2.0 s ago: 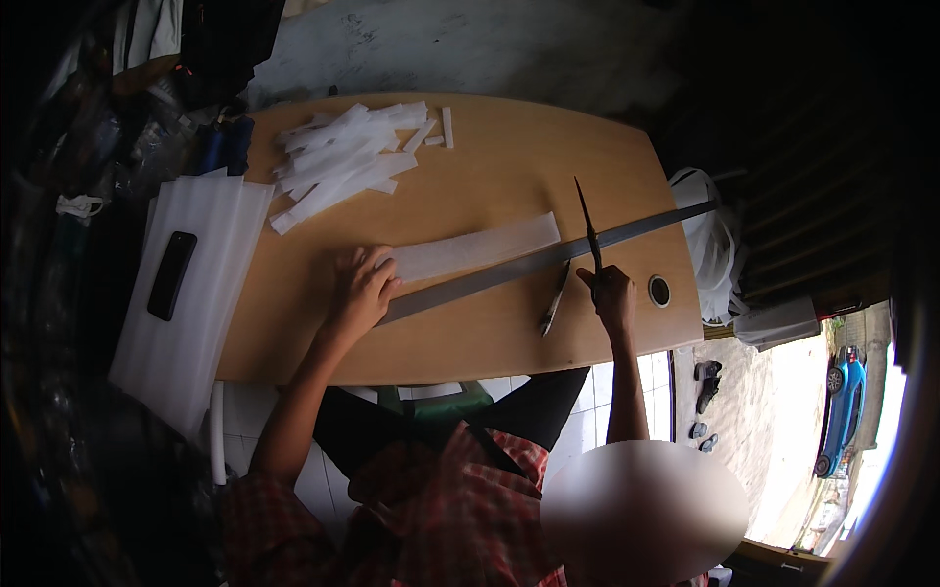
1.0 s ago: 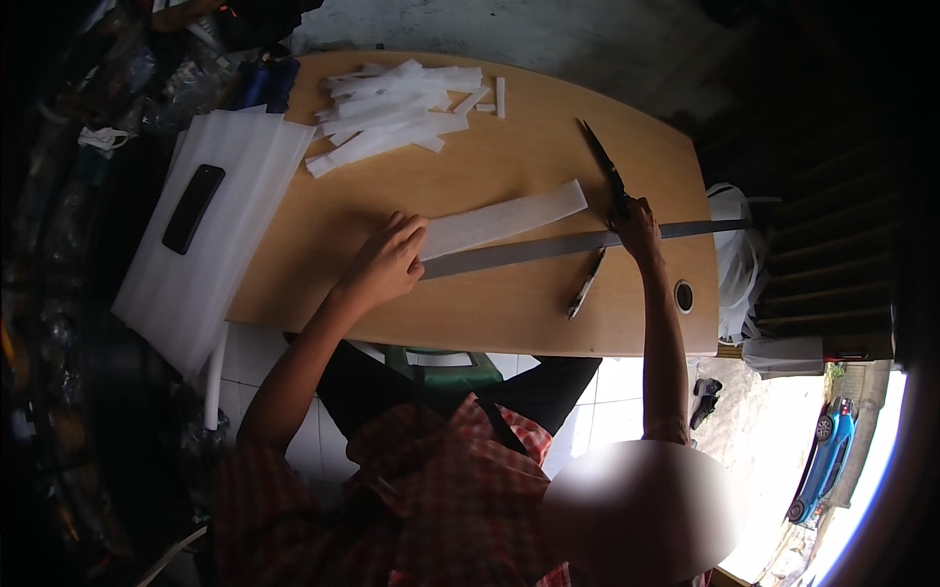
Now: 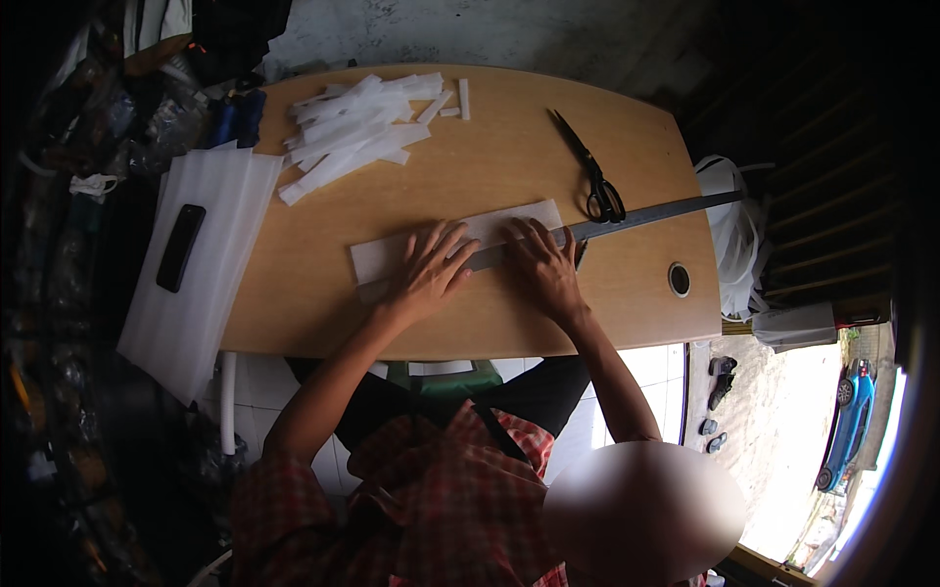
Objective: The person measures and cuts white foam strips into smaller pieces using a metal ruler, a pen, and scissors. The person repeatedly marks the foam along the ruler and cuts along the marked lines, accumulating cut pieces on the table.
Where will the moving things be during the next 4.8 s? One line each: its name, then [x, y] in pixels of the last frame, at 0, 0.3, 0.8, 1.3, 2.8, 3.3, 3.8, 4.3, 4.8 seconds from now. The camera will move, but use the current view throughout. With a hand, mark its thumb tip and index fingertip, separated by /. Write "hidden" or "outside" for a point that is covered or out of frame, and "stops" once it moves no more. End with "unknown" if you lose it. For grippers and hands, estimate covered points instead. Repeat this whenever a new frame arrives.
pen: [580, 255] [564, 288] [591, 288] [559, 243] [558, 240] [563, 233] [553, 255] [543, 252] [519, 175]
right hand: [516, 260]/[510, 232] [582, 275]/[565, 250] [585, 272]/[589, 267] [511, 220]/[516, 236] [502, 225]/[511, 240] [532, 206]/[541, 195] [510, 223]/[511, 237] [504, 227]/[509, 244] [534, 162]/[533, 156]

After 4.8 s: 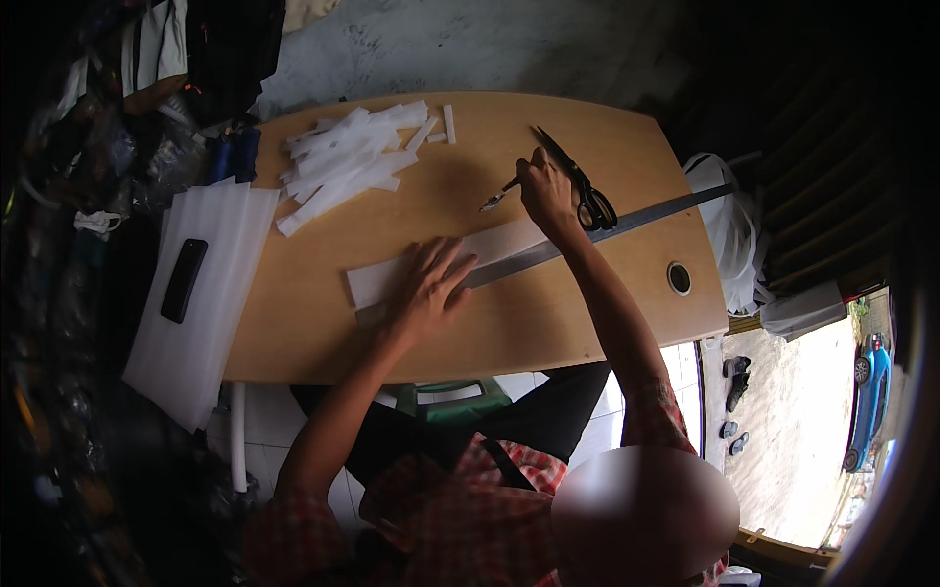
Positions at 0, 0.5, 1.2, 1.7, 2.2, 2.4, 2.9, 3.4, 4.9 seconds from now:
large black scissors: [579, 181] [581, 182] [580, 242] [497, 355] [485, 353] [485, 352] [483, 353] [486, 352] [504, 345]
medium-length white foam strip: [452, 258] [457, 257] [443, 219] [462, 239] [470, 264] [470, 265] [469, 268] [478, 279] [403, 224]
left hand: [466, 290]/[472, 260] [453, 275]/[454, 245] [417, 231]/[409, 221] [423, 245]/[413, 258] [440, 268]/[436, 275] [442, 270]/[438, 276] [442, 273]/[441, 273] [457, 281]/[447, 295] [421, 264]/[418, 268]
right hand: [523, 180]/[522, 174] [586, 210]/[598, 197] [597, 289]/[584, 280] [505, 436]/[517, 398] [494, 449]/[506, 400] [505, 451]/[503, 399] [501, 447]/[500, 399] [494, 439]/[501, 409] [517, 432]/[503, 392]

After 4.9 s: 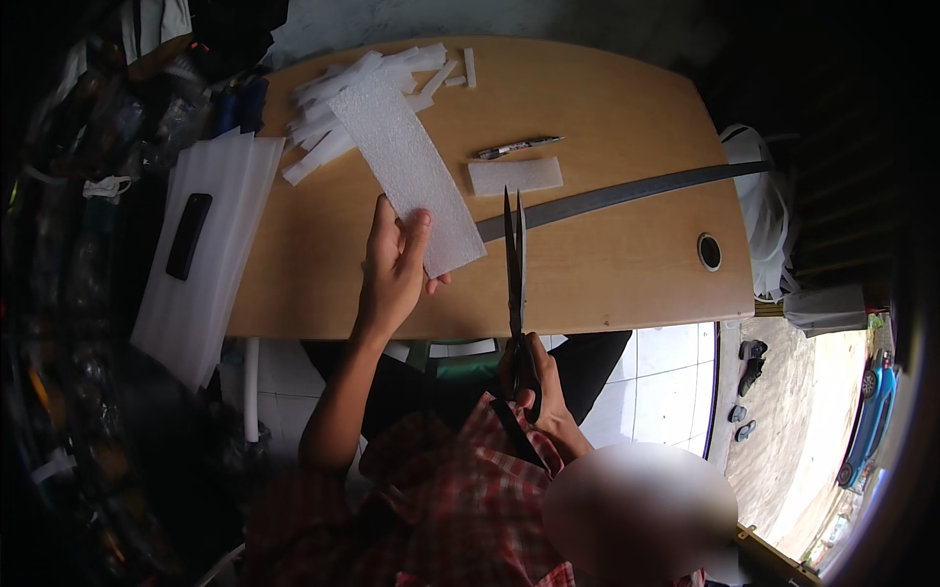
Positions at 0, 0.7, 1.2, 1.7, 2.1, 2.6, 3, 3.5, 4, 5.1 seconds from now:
large black scissors: [517, 305] [493, 321] [497, 314] [503, 310] [499, 309] [505, 306] [500, 306] [501, 306] [497, 306] [502, 299]
medium-length white foam strip: [410, 169] [447, 161] [443, 166] [463, 183] [461, 184] [474, 208] [471, 216] [473, 230] [471, 236] [468, 268]
left hand: [428, 213]/[426, 217] [457, 208]/[446, 227] [455, 210]/[442, 227] [469, 219]/[465, 232] [464, 217]/[463, 230] [478, 239]/[476, 256] [470, 219]/[473, 233] [464, 224]/[465, 242] [461, 218]/[458, 240] [466, 225]/[465, 244]
right hand: [523, 402]/[514, 353] [503, 418]/[509, 377] [503, 409]/[514, 374] [510, 406]/[519, 373] [511, 405]/[518, 372] [509, 405]/[518, 370] [496, 405]/[510, 364] [501, 401]/[515, 364] [496, 402]/[512, 366] [515, 397]/[512, 349]

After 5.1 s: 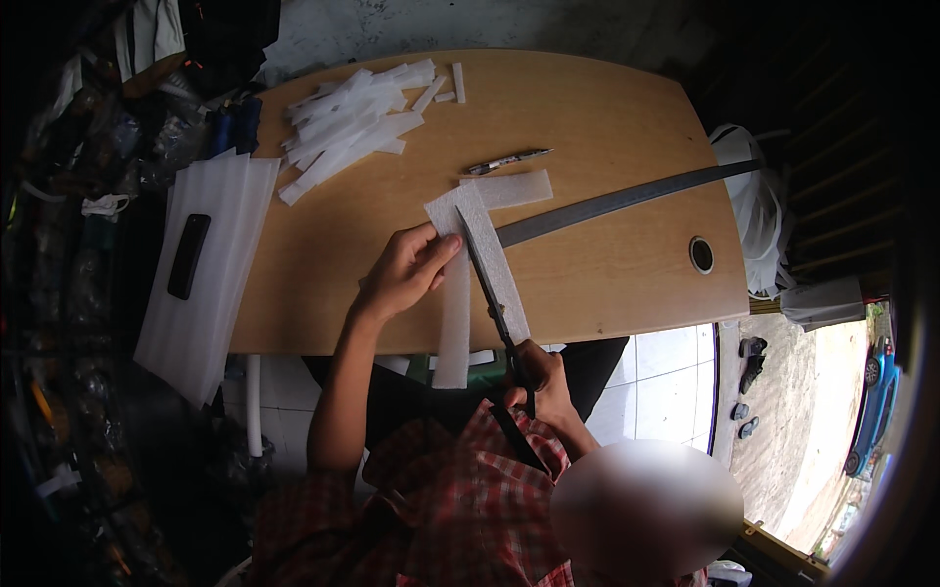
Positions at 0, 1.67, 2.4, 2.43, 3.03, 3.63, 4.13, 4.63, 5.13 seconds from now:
large black scissors: [495, 311] [586, 252] [590, 260] [590, 257] [537, 286] [505, 306] [509, 306] [515, 287] [509, 293]
medium-length white foam strip: [461, 283] [457, 264] hidden hidden hidden hidden hidden hidden hidden
short white foam piece: [507, 189] [507, 189] [513, 189] [513, 186] [446, 178] [459, 189] [471, 197] [488, 208] [482, 221]
left hand: [457, 241]/[457, 260] [473, 273]/[467, 255] [484, 208]/[494, 187] [488, 207]/[498, 187] [435, 187]/[437, 197] [456, 206]/[453, 223] [465, 212]/[468, 233] [475, 217]/[477, 244] [467, 211]/[465, 232]
right hand: [511, 407]/[507, 359] [596, 318]/[576, 305] [595, 336]/[575, 310] [597, 338]/[574, 307] [545, 386]/[539, 341] [517, 405]/[522, 359] [513, 404]/[528, 365] [518, 384]/[529, 352] [513, 393]/[523, 356]

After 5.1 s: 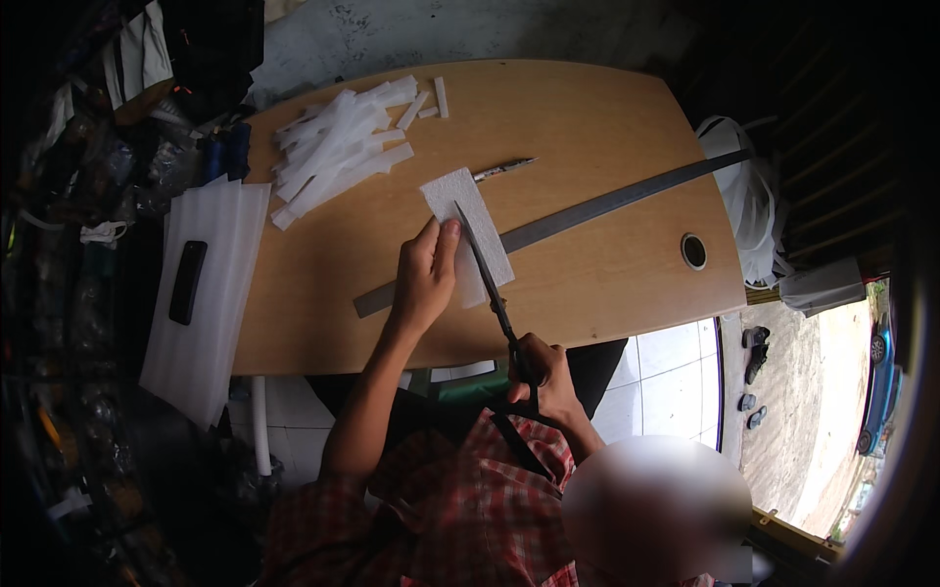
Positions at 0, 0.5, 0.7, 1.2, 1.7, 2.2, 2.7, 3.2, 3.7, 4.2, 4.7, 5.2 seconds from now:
large black scissors: [498, 305] [500, 295] [498, 291] [514, 275] [582, 263] [580, 234] [583, 141] [546, 118] stops
short white foam piece: [467, 236] [471, 254] [466, 254] [423, 253] [421, 233] hidden hidden hidden hidden hidden hidden hidden
long white foam strip: hidden hidden hidden hidden hidden hidden hidden hidden hidden hidden [784, 191] [830, 181]
left hand: [454, 226]/[454, 247] [464, 239]/[458, 262] [458, 240]/[451, 263] [430, 240]/[406, 250] [414, 246]/[420, 221] [329, 157]/[320, 124] [396, 200]/[389, 186] [382, 200]/[376, 187] [560, 277]/[565, 260] [596, 306]/[598, 282] [604, 300]/[607, 277] [606, 297]/[608, 276]
right hand: [509, 402]/[519, 364] [520, 387]/[527, 355] [512, 378]/[525, 352] [524, 351]/[535, 338] [593, 323]/[582, 322] [568, 283]/[591, 292] [577, 173]/[598, 162] [559, 149]/[560, 141] [735, 197]/[730, 199] [712, 241]/[712, 246] [795, 199]/[785, 204] [854, 189]/[835, 176]

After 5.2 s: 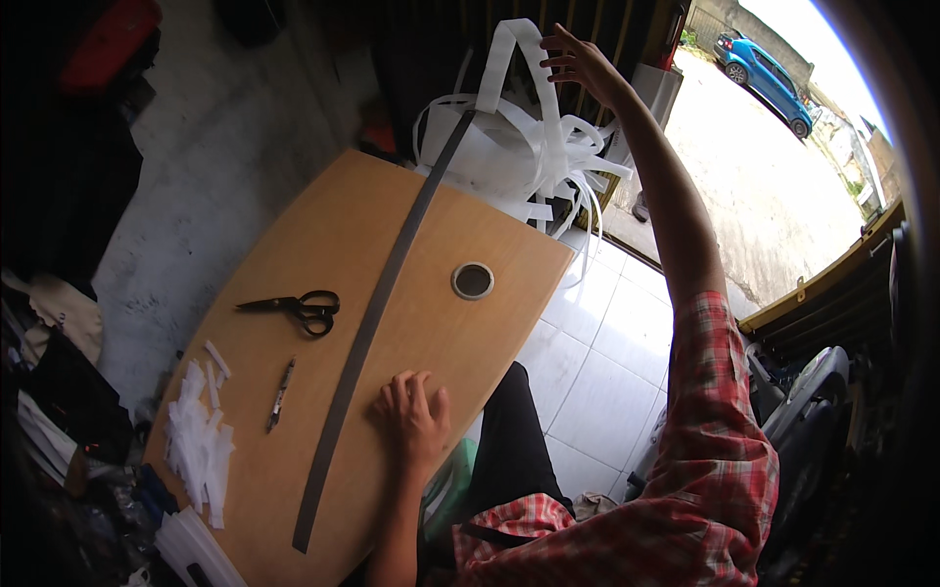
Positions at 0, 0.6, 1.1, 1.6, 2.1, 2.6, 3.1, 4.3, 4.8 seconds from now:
long white foam strip: [535, 51] [451, 91] [236, 491] [322, 443] [342, 378] [344, 387] [380, 318] [315, 391] [309, 410]
left hand: [440, 393]/[425, 378] [422, 371]/[411, 351] [167, 560]/[141, 495] [351, 569]/[359, 536] outside/[314, 578] outside [343, 585]/[345, 577] [285, 511]/[278, 500] [293, 534]/[288, 524]

